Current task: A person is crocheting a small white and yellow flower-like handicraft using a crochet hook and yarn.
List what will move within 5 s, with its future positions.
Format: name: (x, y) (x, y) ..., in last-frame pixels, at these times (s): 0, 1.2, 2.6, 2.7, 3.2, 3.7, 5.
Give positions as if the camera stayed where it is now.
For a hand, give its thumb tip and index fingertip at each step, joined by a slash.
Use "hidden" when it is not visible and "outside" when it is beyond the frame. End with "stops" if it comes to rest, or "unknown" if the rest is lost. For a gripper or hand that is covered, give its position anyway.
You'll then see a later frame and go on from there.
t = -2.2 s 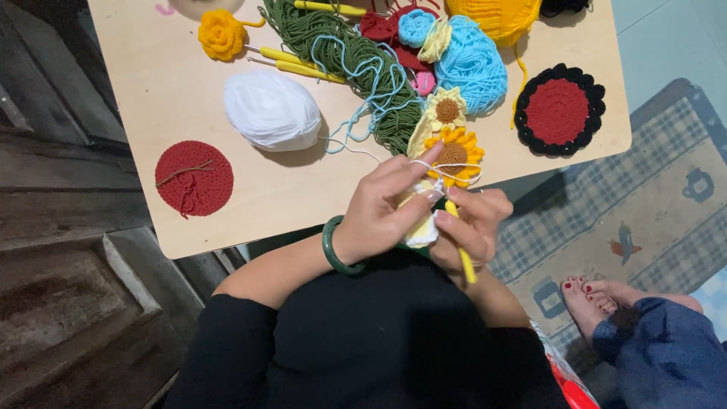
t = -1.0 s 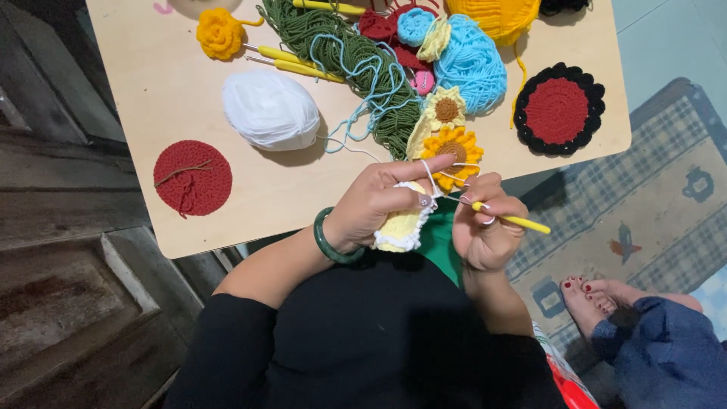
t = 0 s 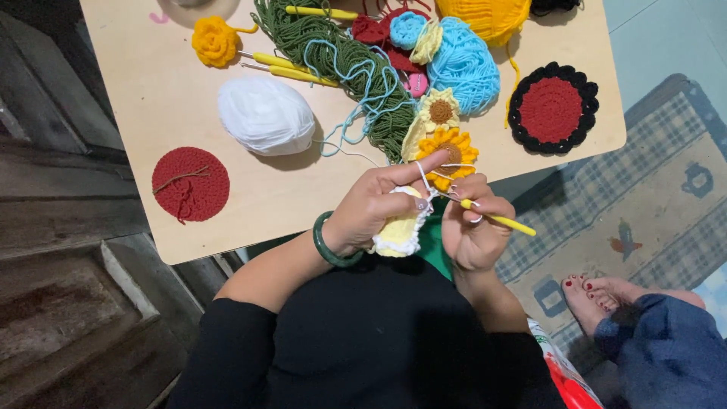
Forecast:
yellow-handled crochet hook: (484, 212) (486, 200) (504, 216) (503, 219) (473, 241) (469, 240) (496, 201)
white and pale yellow crochet flower: (400, 224) (421, 225) (413, 211) (414, 211) (417, 209) (427, 222) (417, 214)
left hand: (426, 206)/(445, 157) (422, 202)/(435, 144) (420, 194)/(424, 133) (420, 194)/(424, 133) (422, 195)/(420, 127) (438, 212)/(428, 135) (439, 201)/(437, 131)
right hand: (473, 214)/(471, 213) (475, 204)/(464, 199) (475, 212)/(468, 206) (472, 215)/(465, 208) (440, 224)/(441, 215) (446, 227)/(449, 221) (496, 199)/(480, 194)

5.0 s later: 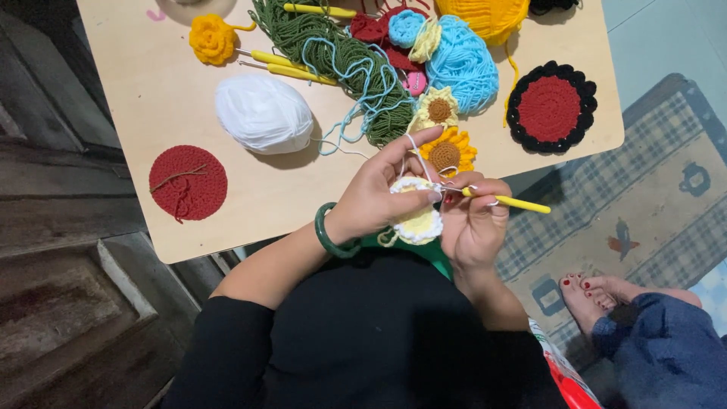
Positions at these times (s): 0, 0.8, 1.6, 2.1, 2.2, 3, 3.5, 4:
yellow-handled crochet hook: (494, 199) (490, 199) (496, 195) (478, 237) (462, 245) (497, 220) (497, 212) (471, 238)
white and pale yellow crochet flower: (416, 212) (404, 223) (400, 225) (419, 220) (423, 223) (413, 224) (414, 225) (426, 232)
left hand: (437, 199)/(436, 129) (428, 214)/(441, 128) (428, 216)/(454, 138) (437, 207)/(442, 127) (438, 210)/(445, 130) (436, 216)/(442, 134) (439, 212)/(450, 139) (451, 219)/(459, 142)
right hand: (495, 197)/(478, 192) (493, 200)/(474, 200) (499, 193)/(477, 197) (454, 223)/(453, 216) (440, 224)/(445, 218) (491, 223)/(485, 217) (499, 212)/(486, 208) (451, 233)/(455, 232)

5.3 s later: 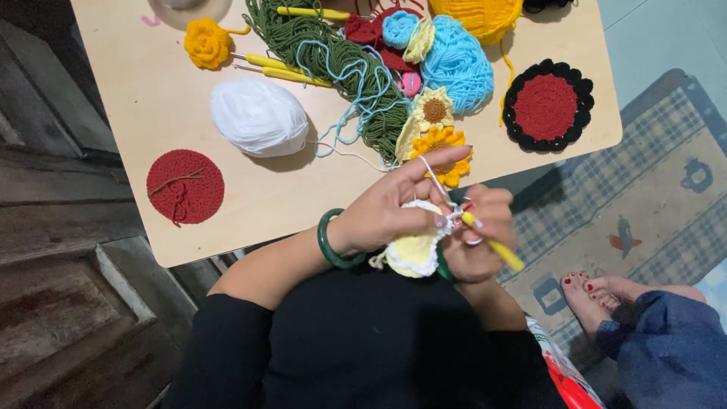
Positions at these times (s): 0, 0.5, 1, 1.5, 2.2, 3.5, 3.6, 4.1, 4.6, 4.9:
yellow-handled crochet hook: (484, 233) (491, 224) (474, 237) (484, 220) (479, 195) (499, 186) (503, 190) (505, 212) (491, 230) (466, 247)
white and pale yellow crochet flower: (416, 240) (394, 235) (424, 241) (429, 227) (422, 216) (407, 214) (405, 213) (404, 208) (403, 195) (409, 204)
left hand: (445, 221)/(466, 142) (422, 218)/(457, 153) (443, 226)/(457, 152) (426, 200)/(450, 151) (433, 186)/(428, 125) (419, 196)/(407, 114) (415, 194)/(402, 112) (410, 192)/(401, 123) (411, 191)/(414, 136) (414, 188)/(400, 121)
right hand: (460, 234)/(469, 234) (496, 228)/(487, 226) (450, 245)/(450, 233) (468, 220)/(463, 212) (459, 192)/(455, 187) (492, 193)/(479, 189) (493, 197)/(478, 191) (487, 213)/(473, 207) (465, 224)/(457, 212) (442, 244)/(444, 227)

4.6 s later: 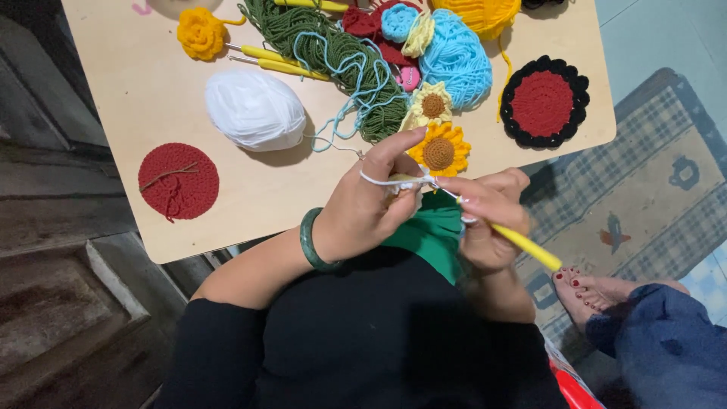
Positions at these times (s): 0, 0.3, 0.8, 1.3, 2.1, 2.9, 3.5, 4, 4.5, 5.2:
yellow-handled crochet hook: (494, 225) (469, 241) (468, 233) (504, 223) (510, 197) (492, 198) (499, 206) (490, 189) (494, 218) (497, 192)
white and pale yellow crochet flower: (407, 190) (412, 199) (421, 211) (428, 230) (414, 212) (416, 219) (397, 230) (404, 227) (424, 230) (431, 225)
left hand: (414, 186)/(418, 129) (417, 182)/(405, 114) (437, 199)/(410, 101) (441, 224)/(437, 116) (436, 203)/(446, 129) (435, 201)/(451, 122) (423, 218)/(454, 140) (434, 217)/(461, 139) (440, 229)/(447, 143) (402, 193)/(413, 174)
right hand: (468, 219)/(460, 207) (445, 239)/(447, 222) (445, 225)/(448, 215) (498, 236)/(487, 223) (522, 204)/(500, 196) (501, 200)/(482, 198) (505, 210)/(484, 209) (498, 189)/(477, 192) (479, 222)/(465, 212) (500, 196)/(478, 195)

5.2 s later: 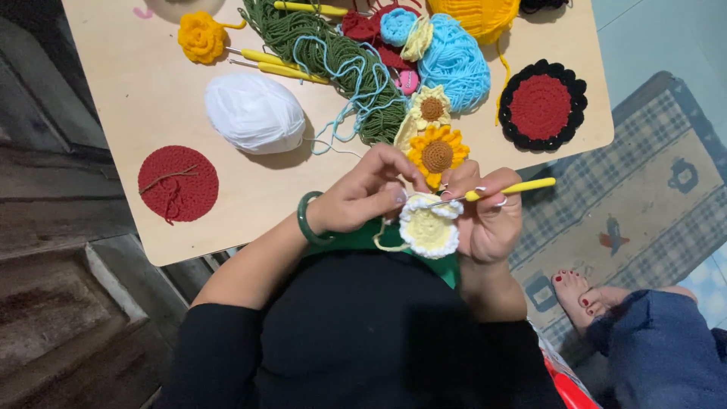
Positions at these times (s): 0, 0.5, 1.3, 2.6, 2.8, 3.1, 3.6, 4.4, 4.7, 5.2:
yellow-handled crochet hook: (495, 192) (493, 195) (485, 221) (462, 243) (479, 240) (491, 223) stops
white and pale yellow crochet flower: (431, 225) (416, 206) (420, 224) (424, 224) (418, 234) (406, 229) (394, 232) (404, 232) (395, 231) (404, 232)
left hand: (401, 194)/(412, 175) (412, 189)/(435, 157) (442, 205)/(451, 154) (439, 208)/(455, 159) (446, 216)/(463, 159) (437, 205)/(456, 149) (426, 210)/(454, 155) (434, 211)/(457, 151) (426, 204)/(447, 141) (424, 195)/(442, 130)
right hand: (498, 196)/(477, 195) (490, 199)/(470, 194) (468, 230)/(467, 224) (440, 237)/(447, 238) (451, 245)/(457, 239) (489, 230)/(485, 225) (504, 223)/(494, 221) (484, 227)/(480, 225) (490, 226)/(486, 223) (493, 227)/(489, 222)

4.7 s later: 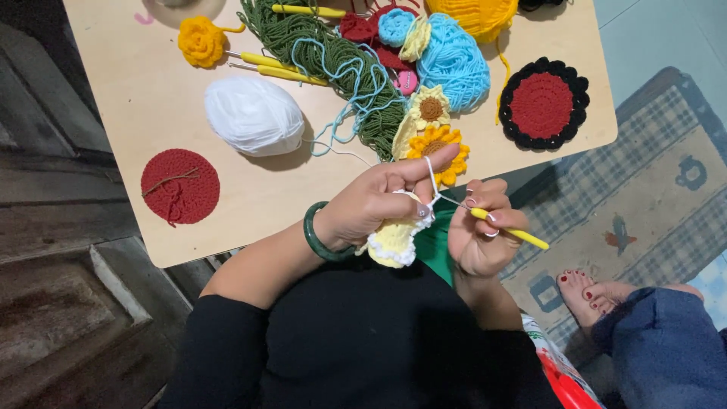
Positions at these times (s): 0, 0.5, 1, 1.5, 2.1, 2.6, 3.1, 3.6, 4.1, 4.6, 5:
yellow-handled crochet hook: (493, 220) (496, 218) (494, 209) (490, 190) (495, 187) (507, 216) (505, 229) (472, 250) (473, 235) (487, 234) (509, 236)
white and pale yellow crochet flower: (396, 232) (405, 233) (423, 223) (430, 219) (419, 206) (416, 204) (417, 203) (416, 201) (420, 212) (423, 232) (414, 231)
left hand: (427, 204)/(449, 141) (425, 195)/(444, 129) (430, 195)/(447, 129) (426, 203)/(443, 133) (421, 192)/(431, 132) (421, 193)/(429, 138) (420, 193)/(429, 142) (420, 189)/(420, 136) (429, 194)/(399, 107) (436, 216)/(421, 110) (430, 215)/(425, 105)
right hand: (493, 226)/(489, 223) (496, 227)/(492, 222) (488, 213)/(480, 209) (487, 191)/(478, 188) (491, 190)/(479, 188) (493, 214)/(479, 210) (481, 227)/(472, 218) (448, 242)/(451, 231) (451, 227)/(452, 219) (464, 240)/(461, 228) (499, 253)/(484, 234)

